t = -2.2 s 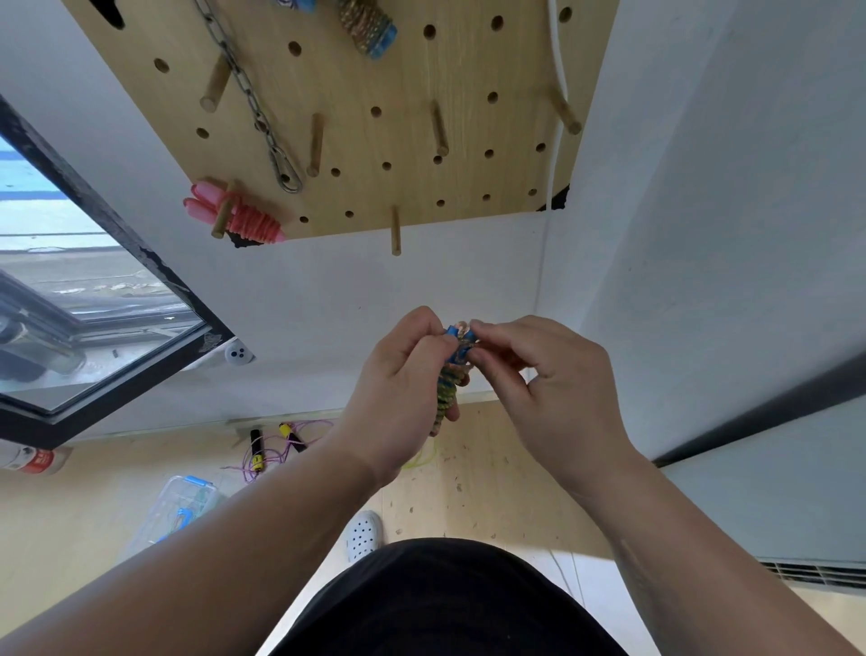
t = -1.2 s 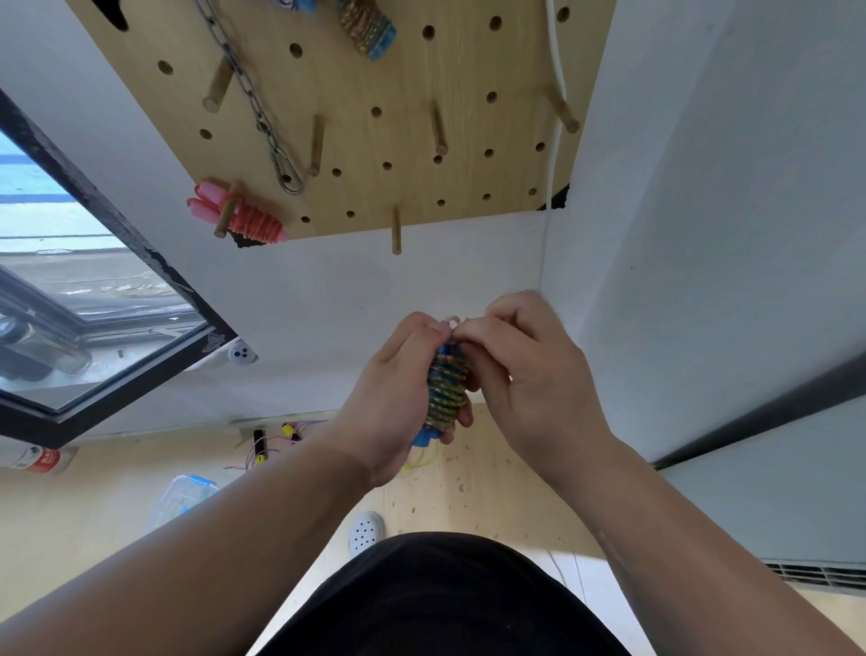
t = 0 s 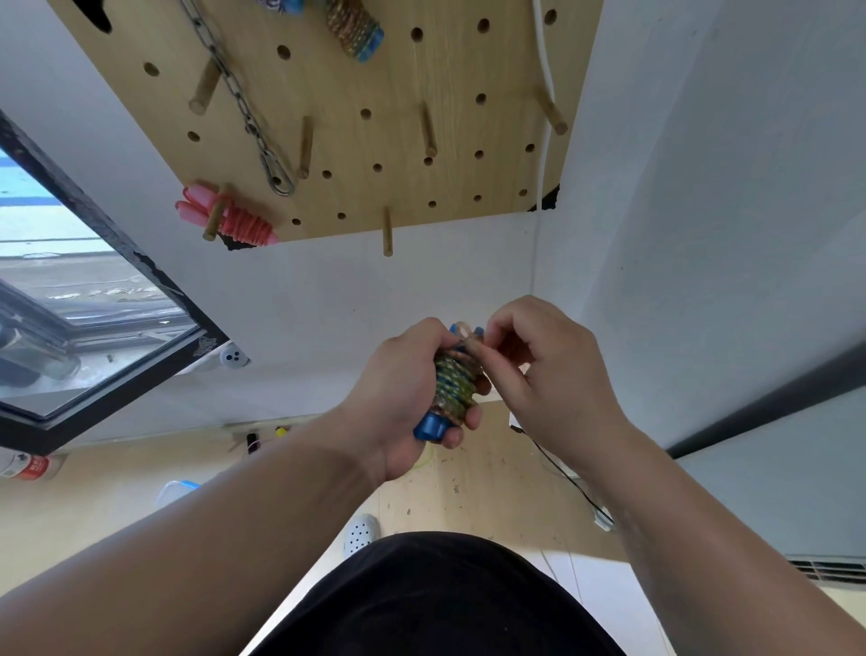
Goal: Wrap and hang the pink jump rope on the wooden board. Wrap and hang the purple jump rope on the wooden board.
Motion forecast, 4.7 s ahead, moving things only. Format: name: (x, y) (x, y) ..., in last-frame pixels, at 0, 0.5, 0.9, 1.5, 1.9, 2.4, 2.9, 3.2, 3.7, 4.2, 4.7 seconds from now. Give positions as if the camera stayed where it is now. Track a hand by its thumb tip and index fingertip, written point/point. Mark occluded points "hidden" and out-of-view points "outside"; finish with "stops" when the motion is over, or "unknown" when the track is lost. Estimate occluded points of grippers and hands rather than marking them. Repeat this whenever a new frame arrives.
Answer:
multicolored jump rope with blue handles: (453, 384) (450, 383) (437, 363) (369, 334) (284, 302) (249, 243) (236, 167) (232, 150) (239, 130) stops
left hand: (452, 341)/(480, 359) (454, 346)/(485, 337) (435, 326)/(477, 320) (369, 280)/(361, 287) (264, 263)/(266, 263) (218, 192)/(238, 194) (191, 123)/(193, 123) (189, 105)/(187, 105) (204, 88)/(204, 104) (168, 108)/(166, 123) (177, 359)/(174, 366)
right hand: (483, 341)/(492, 347) (474, 334)/(476, 348) (537, 267)/(527, 282) (437, 292)/(414, 299) (342, 259)/(324, 264) (234, 156)/(221, 165) (215, 92)/(215, 104) (219, 74)/(215, 84) (217, 61)/(226, 76) (243, 77)/(230, 81) (251, 341)/(255, 346)

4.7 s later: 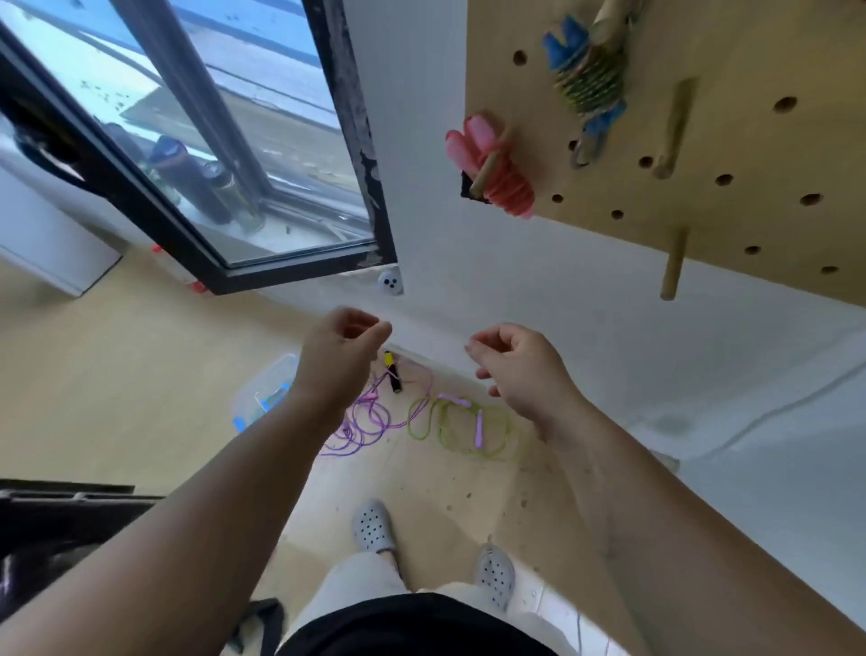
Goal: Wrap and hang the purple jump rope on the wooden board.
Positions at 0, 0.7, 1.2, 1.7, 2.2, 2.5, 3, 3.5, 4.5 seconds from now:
green jump rope with purple handles: (467, 425) (467, 425) (467, 425) (481, 434) (467, 435) (452, 440) (442, 394) (474, 419) (490, 429)
left hand: (387, 324)/(379, 327) (312, 393)/(307, 390) (407, 403)/(402, 395) (452, 407)/(456, 399) (437, 410)/(428, 417) (399, 403)/(406, 402) (285, 331)/(287, 337) (382, 465)/(373, 437) (480, 504)/(493, 522)
right hand: (468, 341)/(469, 349) (385, 414)/(398, 412) (441, 423)/(450, 422) (457, 441)/(469, 444) (456, 441)/(462, 445) (452, 431)/(445, 426) (432, 354)/(448, 313) (523, 383)/(538, 343) (614, 527)/(643, 526)

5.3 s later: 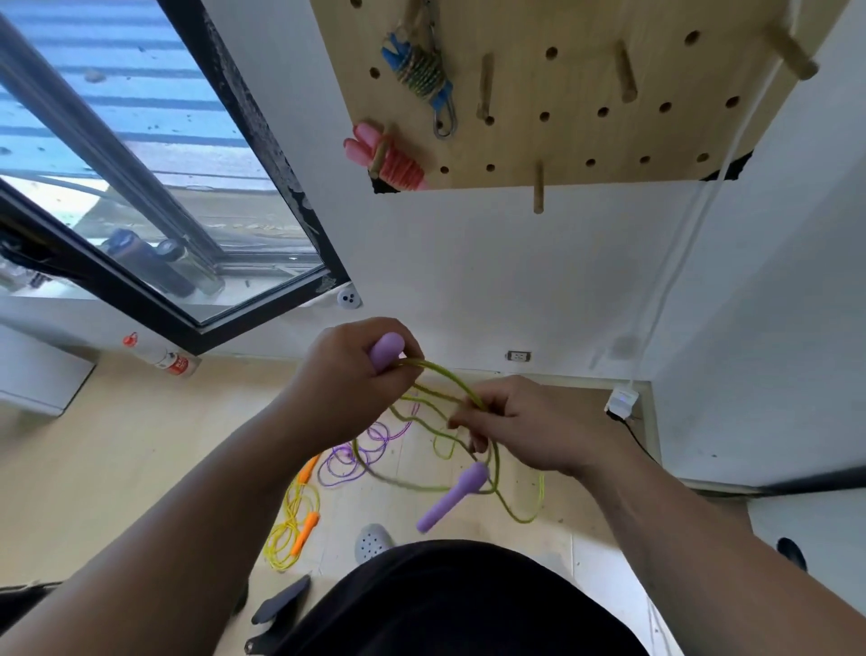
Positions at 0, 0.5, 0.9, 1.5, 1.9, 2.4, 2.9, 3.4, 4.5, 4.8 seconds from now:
green jump rope with purple handles: (440, 426) (457, 365) (447, 462) (501, 428) (513, 396) (451, 386) (369, 445) (290, 451) (219, 351) (221, 373)
left hand: (410, 364)/(415, 367) (391, 397)/(407, 384) (354, 319)/(375, 330) (355, 286)/(398, 336) (475, 408)/(487, 376) (440, 427)/(434, 412) (352, 467)/(334, 465) (305, 475)/(294, 460) (238, 312)/(239, 332) (228, 341)/(230, 347)
right hand: (453, 413)/(452, 426) (559, 376)/(540, 375) (580, 350)/(558, 368) (579, 361)/(568, 367) (519, 346)/(522, 351) (453, 368)/(449, 370) (369, 440)/(380, 434) (300, 427)/(303, 468) (260, 387)/(268, 422) (267, 395)/(298, 393)

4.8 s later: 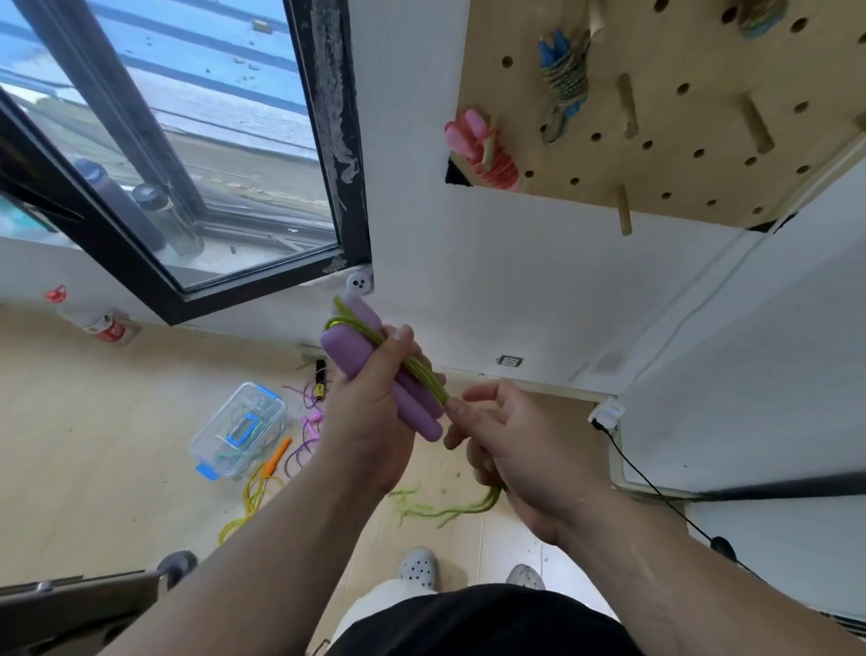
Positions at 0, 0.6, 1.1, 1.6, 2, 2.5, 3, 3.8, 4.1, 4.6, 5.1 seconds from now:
green jump rope with purple handles: (387, 368) (407, 402) (449, 410) (488, 448) (506, 458) (479, 427) (494, 435) (502, 490) (484, 459) (539, 328) (568, 356)
left hand: (412, 333)/(404, 339) (421, 369)/(457, 396) (449, 393)/(408, 357) (462, 450)/(461, 431) (478, 470)/(477, 451) (448, 446)/(444, 432) (464, 477)/(462, 456) (464, 544)/(473, 521) (441, 454)/(441, 451) (505, 367)/(504, 357) (569, 440)/(565, 392)
right hand: (448, 398)/(457, 395) (448, 450)/(433, 449) (484, 467)/(482, 442) (473, 462)/(477, 443) (507, 435)/(502, 438) (540, 441)/(544, 456) (537, 453)/(531, 456) (539, 432)/(538, 440) (536, 411)/(540, 432) (599, 361)/(610, 374) (668, 322)/(604, 364)

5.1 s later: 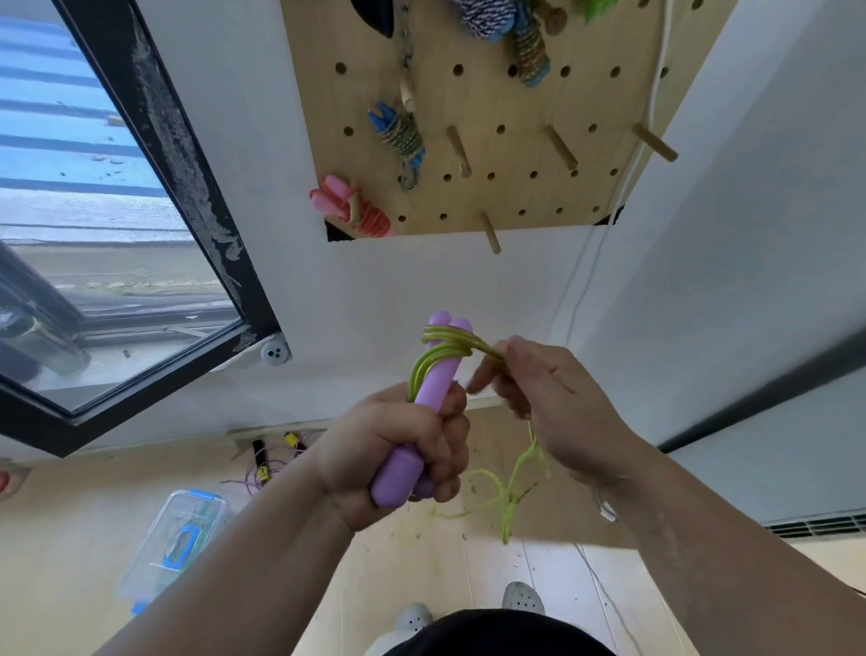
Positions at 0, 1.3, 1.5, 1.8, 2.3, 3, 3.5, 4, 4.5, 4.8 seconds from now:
green jump rope with purple handles: (433, 385) (413, 424) (412, 368) (421, 358) (435, 356) (445, 371) (444, 400) (467, 383) (456, 357) (452, 352)
left hand: (447, 461)/(439, 418) (388, 432)/(374, 432) (391, 386)/(375, 385) (416, 416)/(408, 399) (439, 428)/(434, 394) (454, 444)/(455, 409) (459, 469)/(476, 445) (489, 442)/(439, 373) (444, 399)/(425, 386) (450, 390)/(437, 385)
right hand: (503, 334)/(469, 382) (426, 394)/(426, 395) (420, 377)/(414, 347) (476, 370)/(452, 336) (486, 349)/(499, 363) (454, 360)/(438, 331) (457, 375)/(432, 336) (469, 352)/(468, 344) (479, 358)/(497, 303) (484, 383)/(476, 403)

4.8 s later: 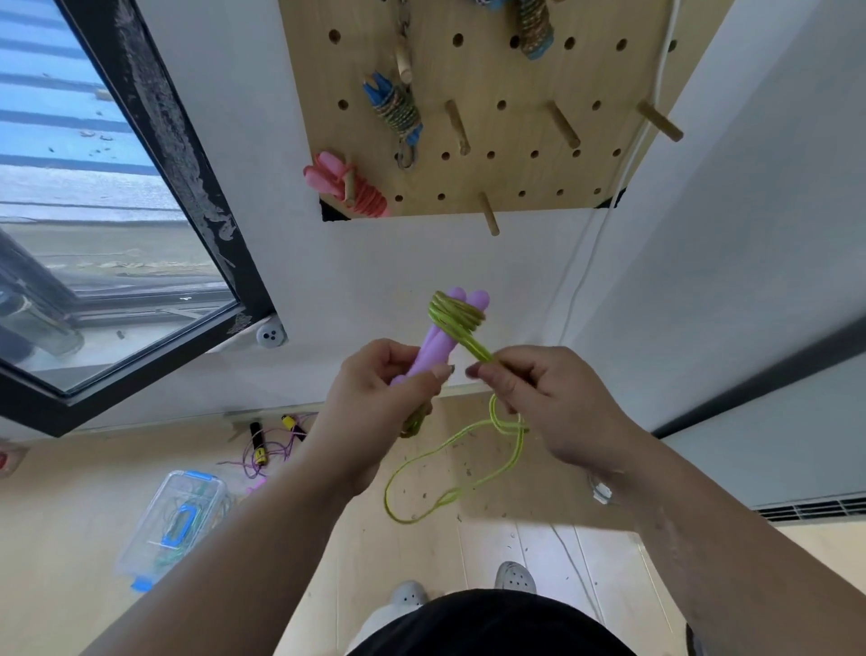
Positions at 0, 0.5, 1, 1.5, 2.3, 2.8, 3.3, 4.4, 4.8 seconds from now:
green jump rope with purple handles: (447, 333) (480, 401) (431, 408) (473, 334) (536, 314) (606, 302) (629, 274) (565, 319) (606, 329)
left hand: (444, 372)/(431, 367) (446, 438)/(446, 417) (409, 423)/(400, 405) (461, 355)/(476, 293) (526, 338)/(523, 295) (599, 325)/(600, 279) (617, 300)/(619, 245) (560, 347)/(557, 306) (604, 357)/(598, 315)
right hand: (479, 365)/(470, 385) (478, 412)/(468, 433) (444, 382)/(461, 392) (508, 350)/(504, 348) (649, 327)/(646, 327) (652, 341)/(656, 338) (623, 408)/(598, 364) (623, 340)/(610, 355) (628, 315)/(640, 323)

